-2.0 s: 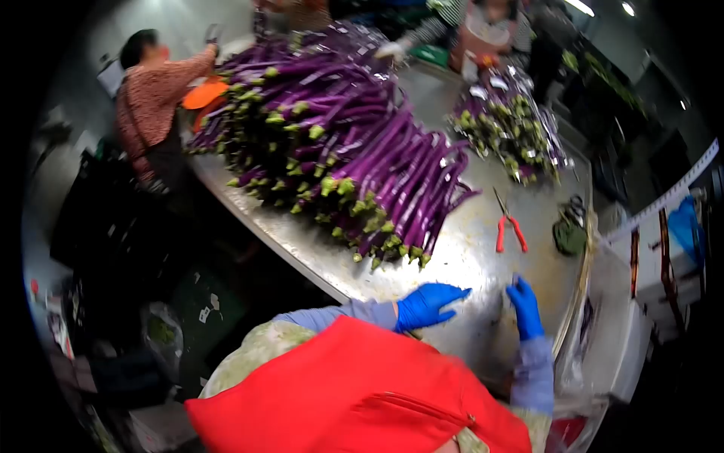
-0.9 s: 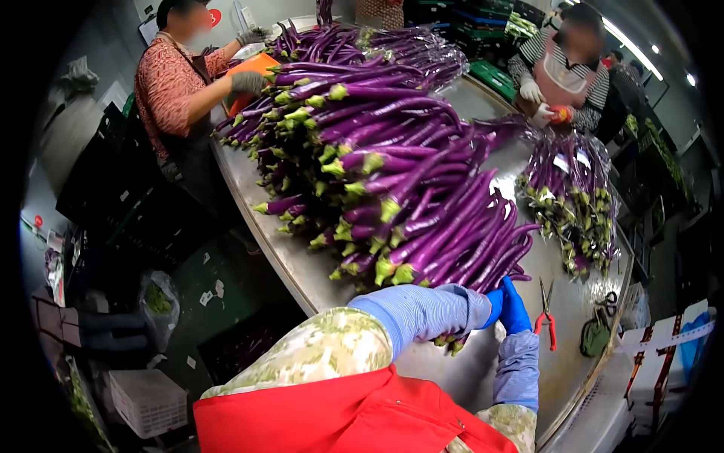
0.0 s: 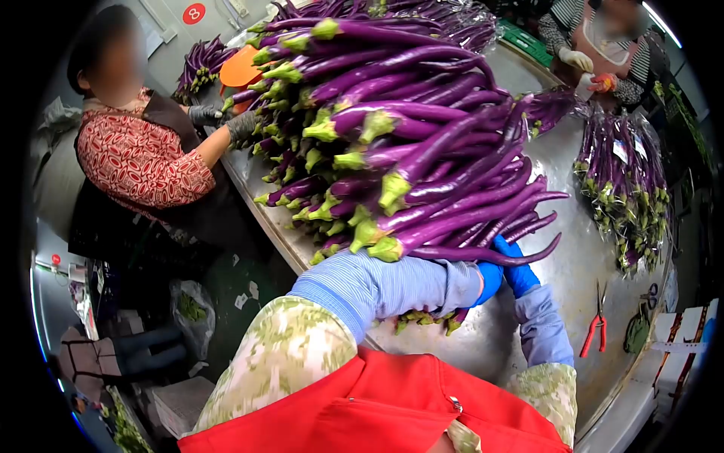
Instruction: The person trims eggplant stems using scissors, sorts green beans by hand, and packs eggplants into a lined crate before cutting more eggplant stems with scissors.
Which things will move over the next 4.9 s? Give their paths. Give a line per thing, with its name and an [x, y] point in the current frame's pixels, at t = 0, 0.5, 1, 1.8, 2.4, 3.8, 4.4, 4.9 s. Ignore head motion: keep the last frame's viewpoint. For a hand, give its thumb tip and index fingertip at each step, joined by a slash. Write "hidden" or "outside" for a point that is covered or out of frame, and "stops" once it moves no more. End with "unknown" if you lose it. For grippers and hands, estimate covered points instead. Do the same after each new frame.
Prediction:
red-handled shears: [597, 323] [597, 323] [597, 323] [597, 323] [597, 323] [583, 426] stops
pile of trimmed eggplants: [396, 153] [402, 166] [524, 268] [478, 239] [581, 339] stops
left hand: [481, 292]/[486, 282] [475, 290]/[471, 285] [515, 331]/[527, 320] [522, 266]/[544, 226] [495, 296]/[516, 276] [503, 429]/[522, 422] [493, 437]/[510, 437] outside
right hand: [494, 236]/[482, 230] [508, 254]/[501, 263] [548, 352]/[538, 344] [550, 371]/[542, 368] [560, 379]/[558, 372] [573, 432]/[584, 435] outside unknown

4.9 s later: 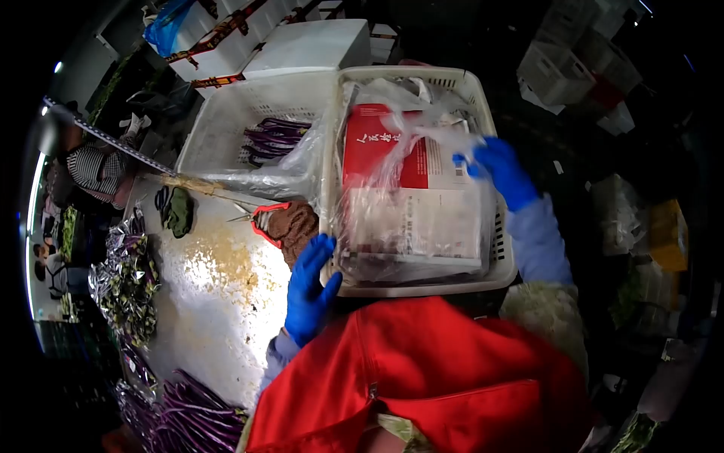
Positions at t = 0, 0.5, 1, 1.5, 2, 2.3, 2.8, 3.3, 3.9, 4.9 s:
clear plastic crate liner: [413, 170] [426, 292] [406, 109] [416, 109] [406, 108] [406, 61] [401, 77] [406, 74] stops
newspaper with red panel: [407, 187] [407, 187] [407, 187] [407, 187] [407, 187] [407, 187] [407, 187] [407, 175] [373, 157] [310, 197]
black-and-white newspaper sheet: hidden hidden hidden hidden hidden [400, 100] [400, 100] [400, 100] [400, 100] [439, 181]
left hand: [341, 276]/[332, 242] [377, 289]/[392, 282] [359, 306]/[363, 297] [263, 264]/[270, 256] [393, 140]/[400, 129] [355, 71]/[350, 61] [328, 70]/[343, 69] [346, 114]/[343, 97] [389, 207]/[372, 169] [273, 170]/[283, 166]
right hand: [477, 150]/[467, 151] [515, 319]/[514, 315] [480, 327]/[479, 320] [559, 225]/[561, 214] [451, 99]/[444, 93] [465, 73]/[470, 70] [466, 66]/[454, 75] [445, 146]/[463, 120] [371, 199]/[366, 175] [384, 175]/[421, 148]

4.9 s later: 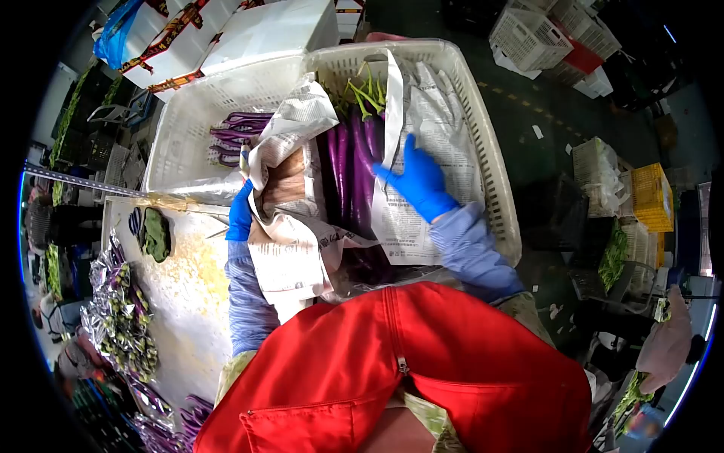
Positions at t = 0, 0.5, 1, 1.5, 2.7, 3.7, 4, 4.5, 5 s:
newspaper with red panel: [292, 198] [290, 199] [297, 194] [310, 191] [270, 193] stops
black-and-white newspaper sheet: [428, 164] [488, 133] [517, 190] [496, 143] stops
bunch of long-stemmed eggplants: [356, 164] [356, 164] [356, 164] [356, 164] [398, 170] [400, 168] [400, 166] [398, 162] [420, 161]
left hand: [248, 177]/[259, 170] [222, 203]/[225, 190] [278, 186]/[237, 166] [280, 195]/[270, 182] [355, 158]/[332, 154] [363, 153]/[372, 153] [376, 155]/[380, 156] [387, 150]/[392, 146] [414, 188]/[415, 131]
right hand: [376, 171]/[413, 136] [520, 138]/[513, 139] [567, 174]/[562, 169] [346, 250]/[323, 207] [441, 143]/[450, 155] [443, 136]/[428, 141] [445, 138]/[430, 147] [449, 146]/[430, 153] [510, 168]/[478, 151]

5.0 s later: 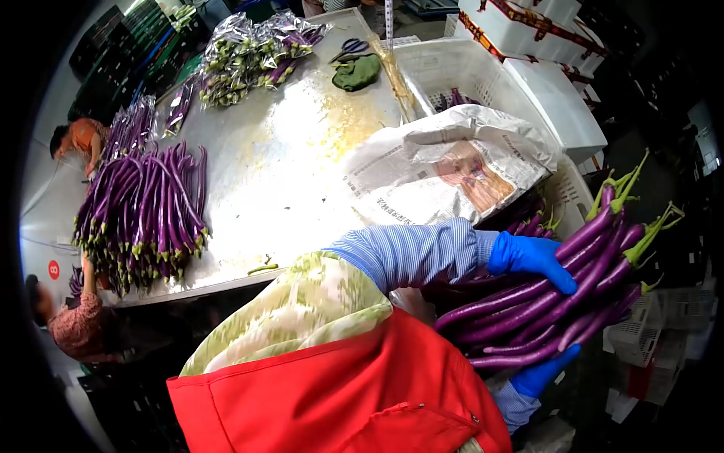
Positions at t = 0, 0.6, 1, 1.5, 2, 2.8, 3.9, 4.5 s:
bunch of long-stemmed eggplants: [554, 289] [277, 174] [226, 118] [295, 149] stops
bunch of long-stemmed eggplants: hidden hidden [510, 287] [510, 287] [510, 287] [516, 271] [514, 273] [508, 272]
left hand: [571, 294]/[588, 275] [186, 149]/[249, 102] [187, 103]/[206, 101] [291, 112]/[302, 115] [257, 79]/[273, 72] [497, 260]/[489, 225] [487, 258]/[473, 229] [484, 256]/[475, 239]
right hand: [580, 350]/[572, 324] [323, 321]/[370, 200] [188, 169]/[235, 133] [264, 173]/[268, 191] [419, 244]/[438, 222] [521, 299]/[547, 313] [545, 296]/[529, 291] [536, 297]/[523, 293]

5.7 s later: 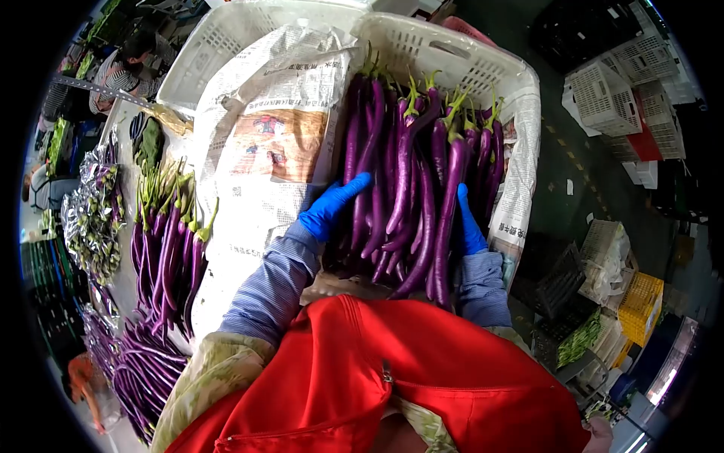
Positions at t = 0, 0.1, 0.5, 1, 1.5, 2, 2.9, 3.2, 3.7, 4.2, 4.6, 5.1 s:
bunch of long-stemmed eggplants: [405, 187] [404, 185] [407, 193] [435, 217] [435, 345] [171, 417] [153, 291] [159, 298] [159, 320] [171, 301] [163, 306] [155, 309]
long slender purple eggplant: [443, 210] [430, 208] [420, 210] [459, 223] [313, 288] [199, 397] [160, 351] [170, 339] [179, 400] [193, 308] [190, 315] [191, 343]
left hand: [367, 178]/[370, 178] [375, 186]/[375, 175] [384, 200]/[374, 177] [408, 236]/[391, 177] [381, 371]/[381, 254] [174, 435]/[139, 357] [119, 287]/[120, 267] [124, 299]/[115, 282] [172, 411]/[173, 398] [148, 302]/[130, 276] [174, 296]/[181, 286] [113, 268]/[101, 250]
right hand: [461, 187]/[431, 187] [446, 188]/[426, 196] [444, 199]/[421, 204] [500, 249]/[464, 224] [496, 417]/[484, 344] outside/[251, 398] [210, 334]/[210, 336] [212, 326]/[213, 331] [191, 345]/[190, 349] [178, 334]/[177, 337] [180, 339]/[172, 336] [167, 367]/[165, 355]

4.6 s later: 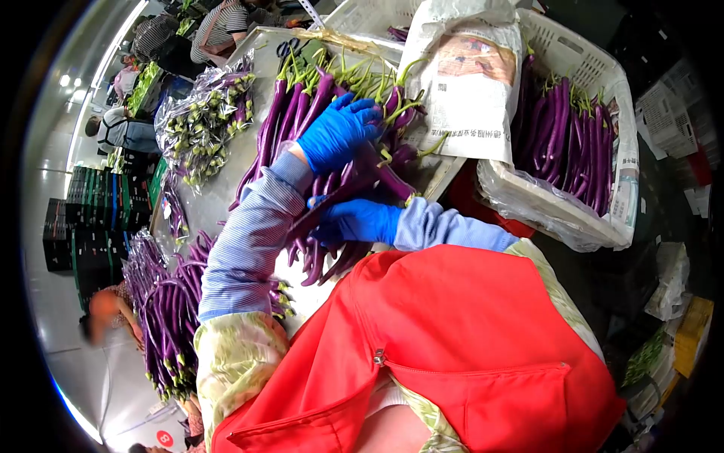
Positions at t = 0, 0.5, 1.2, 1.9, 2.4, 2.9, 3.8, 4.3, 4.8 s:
bunch of long-stemmed eggplants: [334, 153] [324, 148] [324, 148] [318, 160] [303, 167] [304, 160] [304, 160] [304, 160] [327, 156]
long slender purple eggplant: [339, 198] [373, 188] [336, 186] [354, 166] hidden hidden hidden hidden hidden
long curved purple eggplant: hidden hidden hidden [362, 148] [378, 49] [298, 157] [298, 157] [298, 157] hidden
long arched purple eggplant: hidden hidden hidden hidden [390, 196] [390, 196] [394, 109] [269, 77] [295, 153]
left hand: [359, 141]/[382, 128] [312, 68]/[312, 44] [311, 168]/[309, 143] [377, 189]/[356, 152] [377, 187]/[361, 159] [278, 227]/[265, 214] [381, 219]/[378, 194] [253, 191]/[202, 165] [302, 165]/[286, 145]
right hand: [325, 210]/[309, 209] [349, 182]/[339, 180] [345, 189]/[342, 194] [404, 118]/[397, 111] outside [417, 128]/[408, 137] [510, 88]/[487, 71] [405, 24]/[367, 11] [414, 180]/[424, 199]

